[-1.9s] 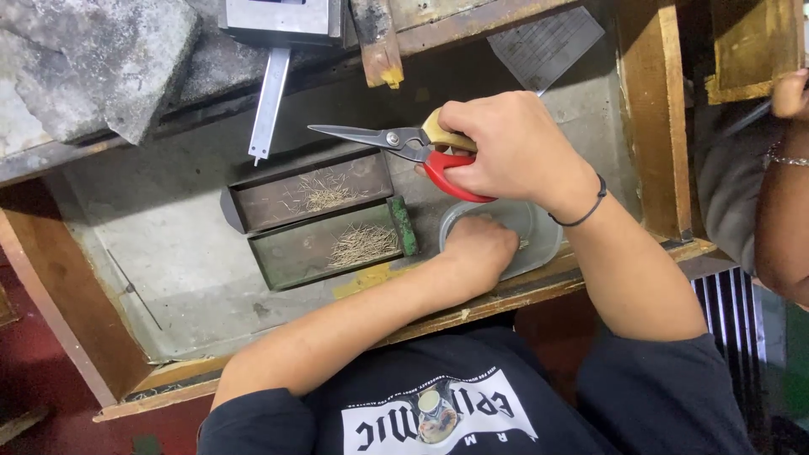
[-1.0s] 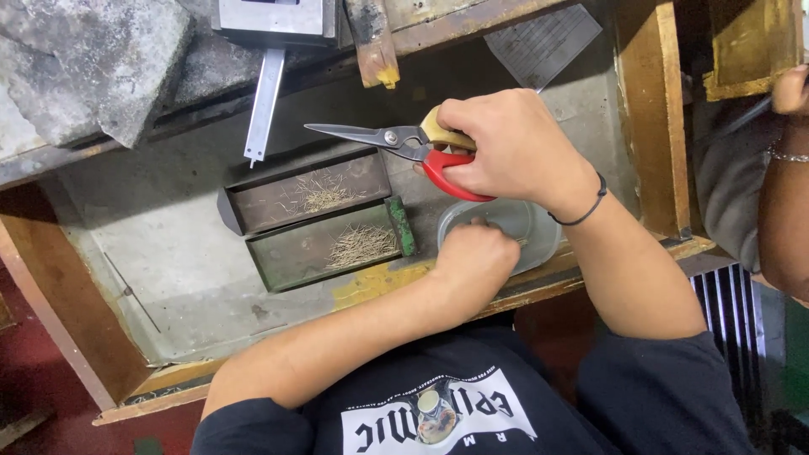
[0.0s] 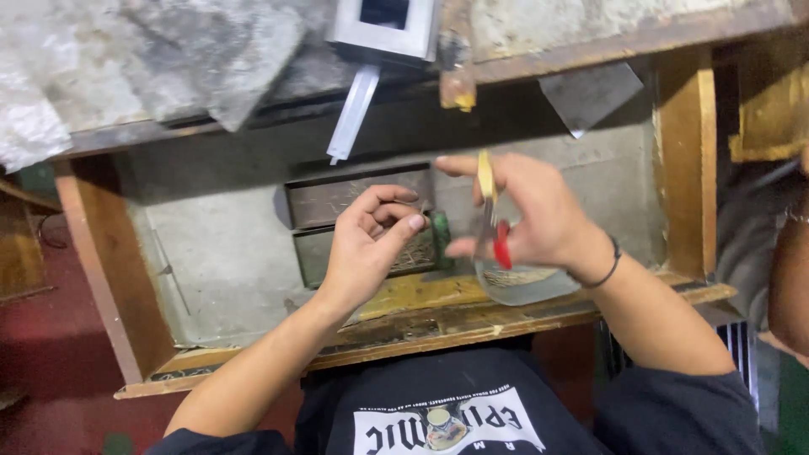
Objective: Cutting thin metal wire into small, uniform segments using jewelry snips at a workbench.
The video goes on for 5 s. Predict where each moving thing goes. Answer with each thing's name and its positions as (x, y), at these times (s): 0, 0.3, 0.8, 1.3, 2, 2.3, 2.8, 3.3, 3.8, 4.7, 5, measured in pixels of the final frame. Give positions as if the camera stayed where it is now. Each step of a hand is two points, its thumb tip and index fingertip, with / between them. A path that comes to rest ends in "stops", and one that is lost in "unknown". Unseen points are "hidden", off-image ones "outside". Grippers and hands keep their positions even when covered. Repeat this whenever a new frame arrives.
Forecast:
snips with red and yellow handles: (489, 238) (436, 264) (419, 265) (417, 263) (413, 262) (418, 260) (414, 256) (455, 199) (459, 178) (457, 173) (453, 178)
small bunch of thin wires: (421, 212) (392, 215) (384, 214) (392, 213) (388, 211) (392, 216) (387, 211) (393, 211) (403, 216) stops
left hand: (416, 217)/(413, 195) (392, 219)/(385, 197) (380, 221)/(376, 199) (390, 219)/(395, 208) (386, 215)/(396, 205) (395, 224)/(399, 216) (389, 218)/(392, 213) (393, 221)/(395, 213) (396, 226)/(396, 221) (395, 215)/(394, 217) (404, 222)/(403, 220)
right hand: (442, 254)/(478, 206) (394, 251)/(425, 243) (382, 237)/(403, 240) (387, 227)/(404, 233) (386, 232)/(399, 231) (391, 225)/(402, 230) (384, 230)/(401, 227) (400, 216)/(420, 202) (410, 206)/(428, 195) (413, 206)/(431, 194) (407, 211)/(425, 198)

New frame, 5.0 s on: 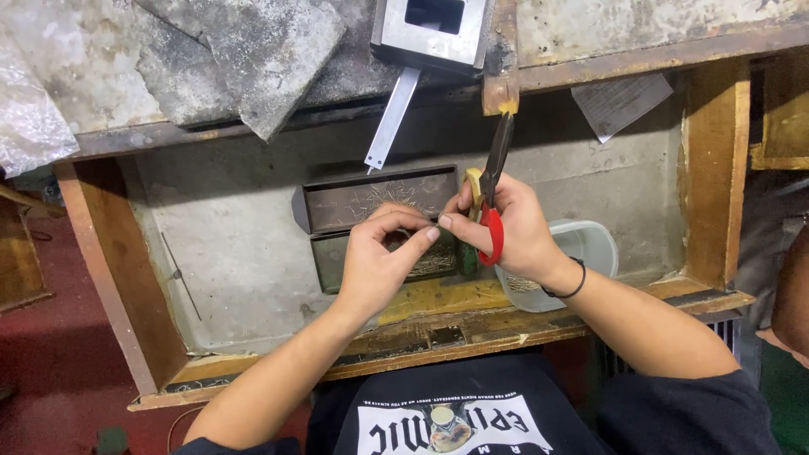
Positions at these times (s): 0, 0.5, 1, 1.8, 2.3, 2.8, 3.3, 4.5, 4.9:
snips with red and yellow handles: (488, 190) (491, 188) (492, 189) (482, 191) (443, 220) (442, 221) (447, 213) (485, 175) (481, 173)
small bunch of thin wires: (435, 224) (434, 224) (436, 226) (416, 216) (390, 209) (390, 210) (391, 209) (372, 177) (370, 176)
left hand: (437, 234)/(434, 232) (428, 233)/(427, 228) (437, 236)/(436, 227) (411, 224)/(407, 229) (382, 215)/(376, 222) (388, 215)/(382, 221) (388, 217)/(380, 222) (373, 185)/(367, 191) (371, 184)/(367, 190)
right hand: (439, 222)/(458, 210) (442, 219)/(462, 206) (442, 219)/(464, 208) (451, 211)/(464, 196) (445, 245)/(468, 234) (445, 249)/(463, 240) (450, 242)/(469, 235) (473, 195)/(492, 192) (470, 195)/(493, 190)

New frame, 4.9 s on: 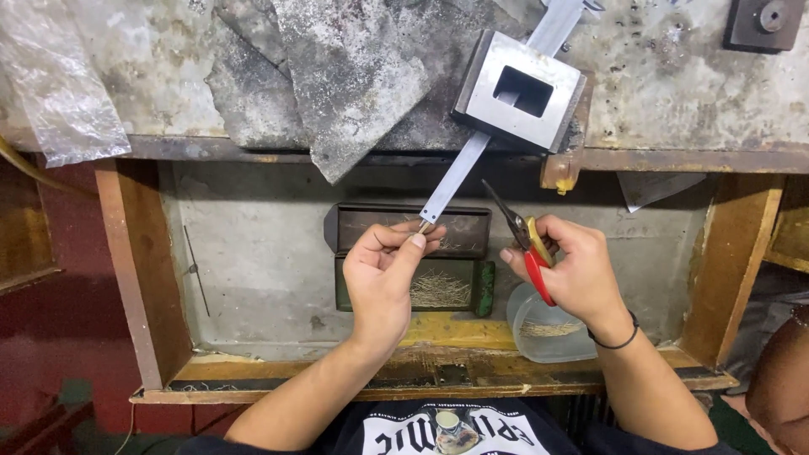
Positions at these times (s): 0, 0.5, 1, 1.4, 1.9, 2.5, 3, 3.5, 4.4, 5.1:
snips with red and yellow handles: (522, 235) (510, 247) (496, 274) (491, 269) (481, 264) (479, 268) (478, 284) (483, 277) (529, 277) (532, 267)
small bunch of thin wires: (422, 229) (422, 228) (425, 229) (424, 229) (422, 229) (422, 232) (425, 256) hidden hidden hidden
left hand: (422, 238)/(417, 242) (422, 236)/(416, 242) (422, 238)/(417, 242) (422, 239)/(417, 241) (420, 240)/(415, 243) (420, 243)/(415, 249) (428, 260)/(419, 268) (415, 283)/(409, 283) (485, 338)/(481, 328) (559, 323)/(558, 332)
right hand: (508, 255)/(530, 254) (503, 272)/(524, 262) (493, 307)/(509, 296) (483, 301)/(499, 290) (473, 297)/(490, 285) (472, 295)/(492, 293) (477, 312)/(502, 315) (482, 300)/(509, 307) (538, 305)/(565, 290) (565, 297)/(563, 274)

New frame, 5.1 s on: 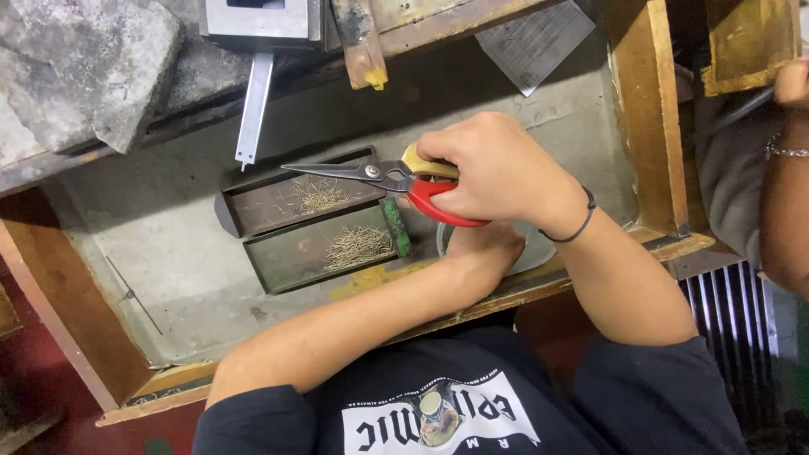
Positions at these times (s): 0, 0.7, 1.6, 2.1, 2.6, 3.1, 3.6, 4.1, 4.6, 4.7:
snips with red and yellow handles: (389, 176) (396, 161) (397, 158) (397, 165) (377, 204) (345, 206) (347, 186) (342, 251) (332, 256) (330, 257)
small bunch of thin wires: hidden hidden hidden hidden (362, 219) (325, 223) (323, 215) (307, 204) (302, 209) (301, 209)
left hand: (495, 238)/(499, 249) (496, 251)/(502, 257) (492, 248)/(500, 253) (484, 245)/(493, 247) (352, 221)/(361, 212) (312, 227)/(324, 229) (316, 221)/(328, 221) (298, 208)/(315, 204) stops
right hand: (437, 195)/(426, 172) (438, 189)/(432, 161) (437, 188)/(432, 156) (440, 188)/(437, 163) (372, 228)/(397, 209) (358, 222)/(357, 210) (331, 207)/(330, 194) (306, 249)/(326, 226) (295, 240)/(316, 230) (295, 241)/(316, 233)

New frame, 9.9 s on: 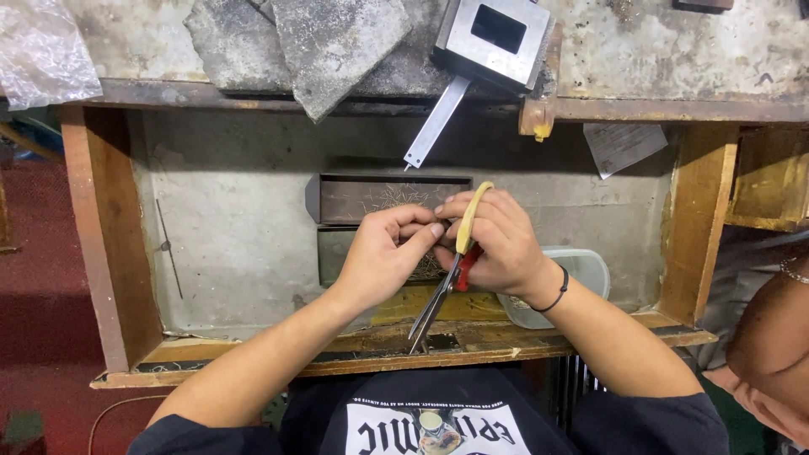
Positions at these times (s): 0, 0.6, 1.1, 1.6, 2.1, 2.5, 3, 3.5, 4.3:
snips with red and yellow handles: (455, 265) (456, 268) (459, 264) (466, 265) (472, 260) (468, 269) (466, 264) (464, 267) (477, 259)

